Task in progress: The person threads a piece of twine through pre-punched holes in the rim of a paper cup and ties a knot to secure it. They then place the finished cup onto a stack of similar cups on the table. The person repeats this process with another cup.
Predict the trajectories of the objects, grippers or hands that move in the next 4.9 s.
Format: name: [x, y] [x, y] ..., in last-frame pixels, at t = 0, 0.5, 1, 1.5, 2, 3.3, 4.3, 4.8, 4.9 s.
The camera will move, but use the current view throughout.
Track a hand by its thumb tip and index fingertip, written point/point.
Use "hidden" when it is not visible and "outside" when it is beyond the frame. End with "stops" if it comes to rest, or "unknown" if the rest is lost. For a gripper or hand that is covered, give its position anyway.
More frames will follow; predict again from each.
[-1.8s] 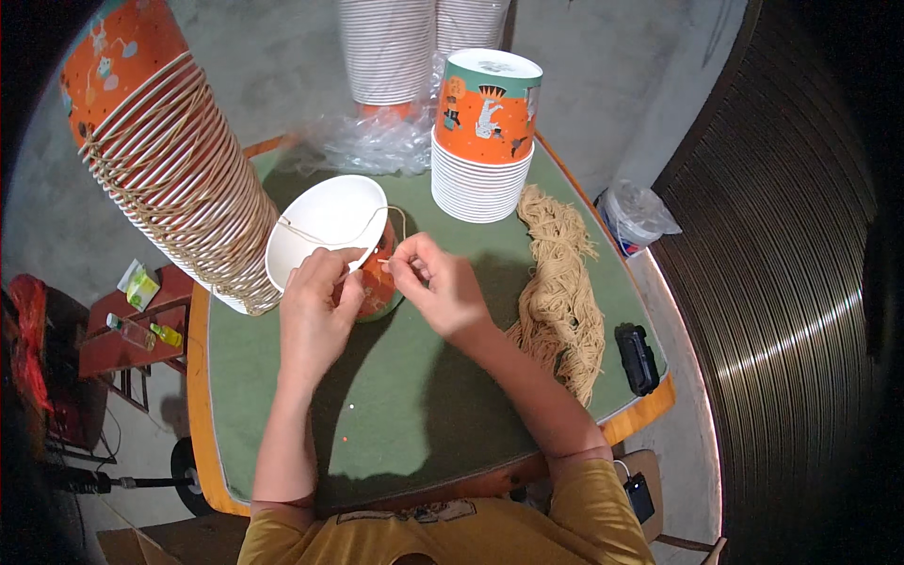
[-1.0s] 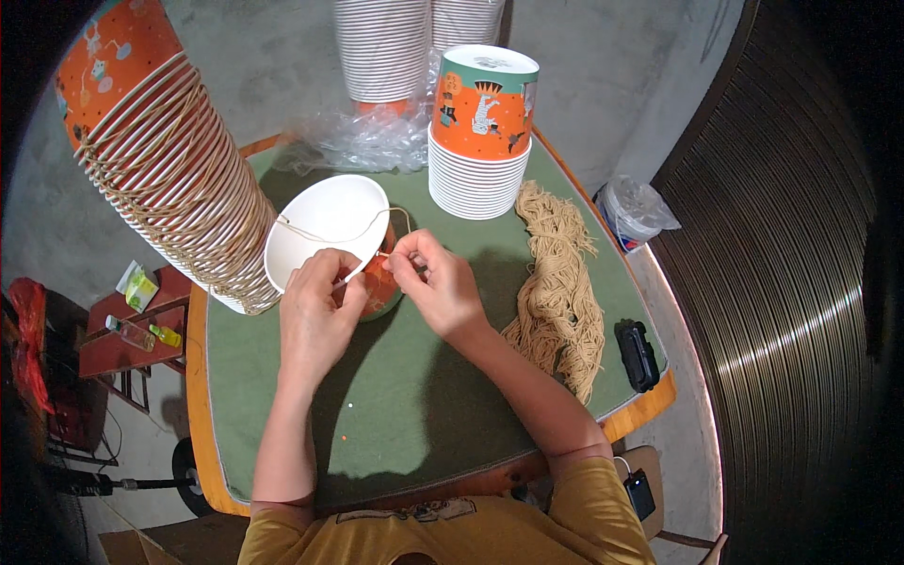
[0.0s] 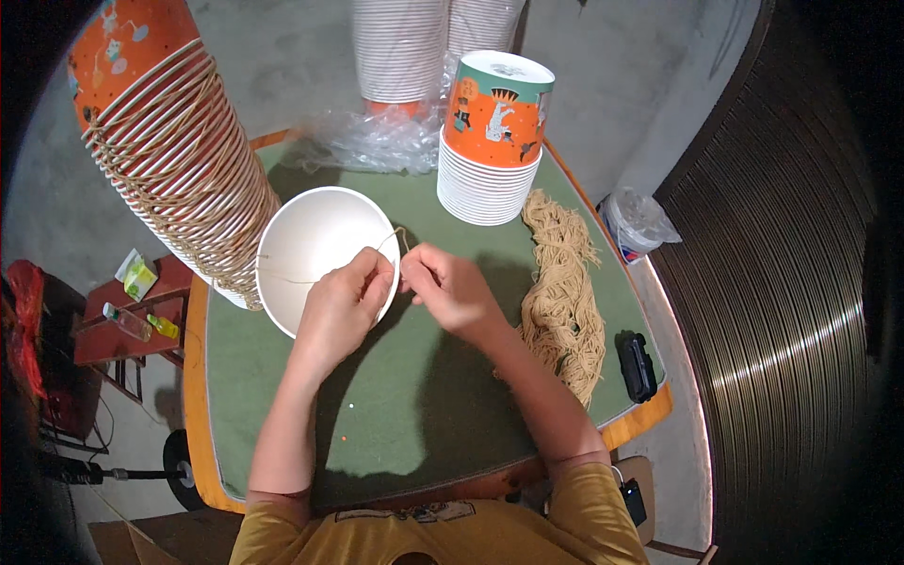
orange and teal paper cup: [326, 260] [354, 292] [353, 304] [358, 299] [361, 298] [392, 286] [377, 288] stops
piece of tan twine: [381, 242] [342, 302] [370, 362] [374, 350] [373, 346] [391, 303] [358, 329] stops
left hand: [388, 276]/[379, 280] [405, 321]/[398, 315] [397, 322]/[400, 328] [417, 321]/[416, 320] [416, 325]/[416, 325] [423, 346]/[414, 344] [417, 335]/[411, 343] stops
right hand: [403, 271]/[406, 278] [418, 316]/[420, 336] [415, 330]/[425, 350] [418, 328]/[423, 346] [423, 335]/[421, 349] [422, 328]/[419, 305] [423, 347]/[434, 342] [424, 351]/[427, 348] [425, 350]/[427, 348]

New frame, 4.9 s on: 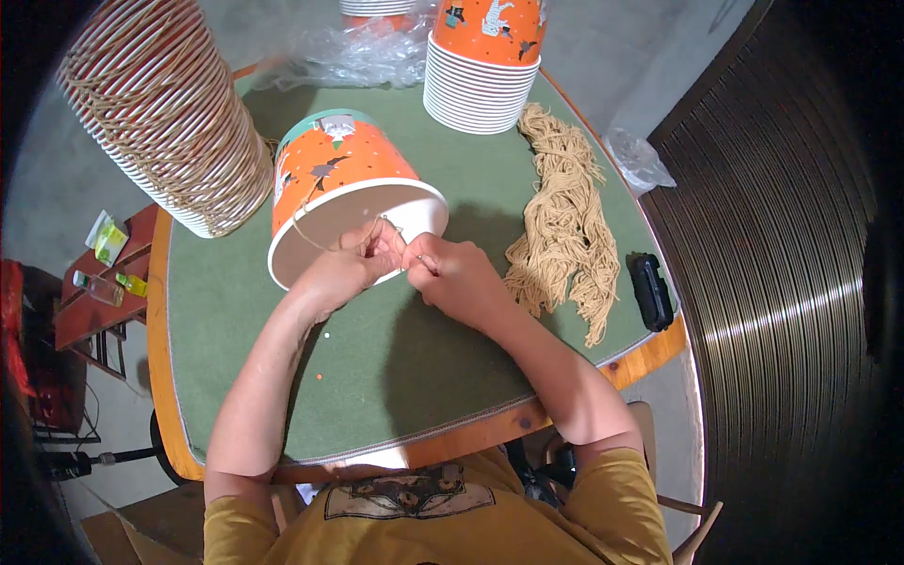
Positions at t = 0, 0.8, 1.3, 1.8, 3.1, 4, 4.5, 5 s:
piece of tan twine: [331, 250] [327, 256] [324, 251] [329, 237] [325, 225] [360, 218] [333, 229] [334, 234]
left hand: [402, 256]/[396, 256] [400, 251]/[389, 254] [397, 254]/[387, 253] [390, 242]/[384, 253] [382, 225]/[366, 227] [383, 233]/[391, 253] [390, 240]/[381, 251] [382, 269]/[376, 266]
right hand: [414, 266]/[415, 265] [406, 257]/[417, 243] [405, 256]/[417, 249] [407, 256]/[417, 251] [415, 290]/[413, 283] [419, 280]/[405, 266] [408, 278]/[406, 267] [394, 269]/[397, 258]

